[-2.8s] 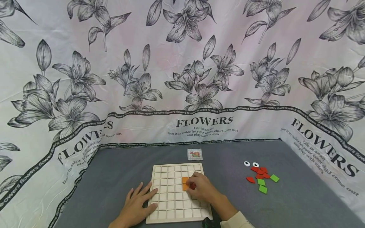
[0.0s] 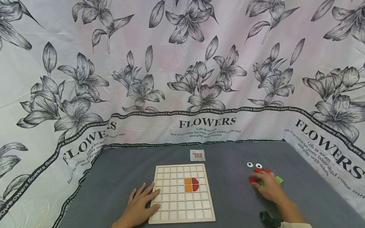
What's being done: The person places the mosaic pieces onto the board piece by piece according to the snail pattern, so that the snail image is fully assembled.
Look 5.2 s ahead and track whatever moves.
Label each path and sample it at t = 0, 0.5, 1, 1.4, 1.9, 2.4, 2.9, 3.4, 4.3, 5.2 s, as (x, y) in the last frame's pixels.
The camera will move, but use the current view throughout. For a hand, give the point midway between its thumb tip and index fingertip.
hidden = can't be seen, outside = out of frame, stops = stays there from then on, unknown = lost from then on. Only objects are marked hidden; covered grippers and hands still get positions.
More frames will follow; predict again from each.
red quarter-circle tile: (252, 181) (248, 182) (237, 171) (215, 166) (193, 168) (182, 173) (180, 180) stops
right hand: (252, 180) (250, 182) (239, 171) (218, 166) (196, 168) (186, 172) (184, 177) (184, 179) (206, 154) (256, 157)

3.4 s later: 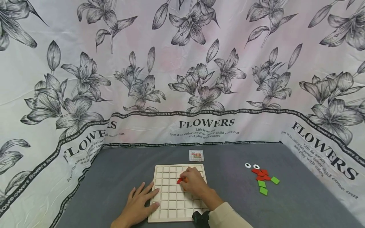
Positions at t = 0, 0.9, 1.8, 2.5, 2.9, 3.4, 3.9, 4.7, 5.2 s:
red quarter-circle tile: (267, 178) (267, 178) (267, 178) (267, 178) (267, 178) (267, 178) (266, 176) (247, 163) (222, 164)
right hand: (183, 178) (206, 154) (255, 157) (268, 172) (267, 176) (266, 178) (267, 178) (248, 165) (223, 165)

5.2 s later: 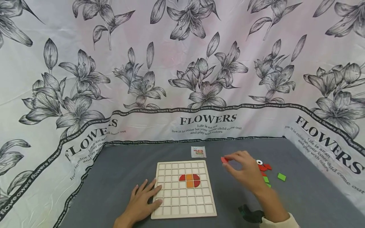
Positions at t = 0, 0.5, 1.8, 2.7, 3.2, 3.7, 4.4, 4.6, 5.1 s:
red quarter-circle tile: (224, 160) (200, 165) (182, 183) stops
right hand: (226, 161) (202, 166) (184, 184) (201, 166) (236, 157) (259, 155) (262, 171) (259, 172) (254, 171)

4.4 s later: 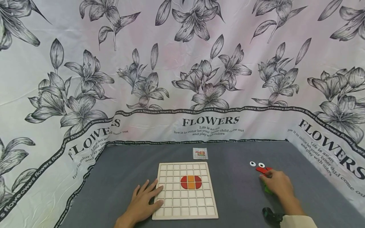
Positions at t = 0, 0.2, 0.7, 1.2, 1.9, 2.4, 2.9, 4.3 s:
red quarter-circle tile: (265, 176) (263, 176) (259, 175) (240, 174) (206, 184) (200, 192) stops
right hand: (264, 175) (261, 175) (257, 174) (238, 172) (205, 182) (200, 189) (200, 191) (258, 169)

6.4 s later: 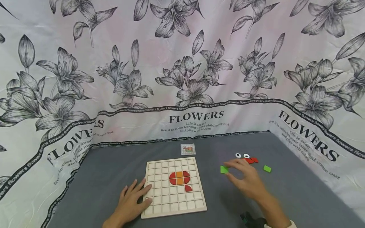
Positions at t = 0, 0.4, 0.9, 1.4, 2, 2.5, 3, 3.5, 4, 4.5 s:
green square tile: (224, 170) (202, 171) (184, 177) (180, 186) stops
right hand: (227, 169) (205, 171) (186, 176) (183, 183) (183, 186) (186, 181) (211, 161) (243, 156) (251, 164) (253, 170)

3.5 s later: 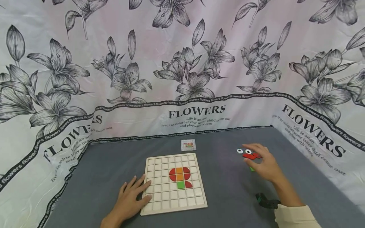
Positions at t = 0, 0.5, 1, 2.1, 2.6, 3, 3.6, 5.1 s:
green square tile: (252, 168) (252, 168) (254, 168) (249, 164) (232, 159) (214, 161) (189, 168) (173, 186)
right hand: (245, 152) (253, 160) (255, 166) (250, 163) (234, 159) (217, 161) (191, 167) (175, 183)

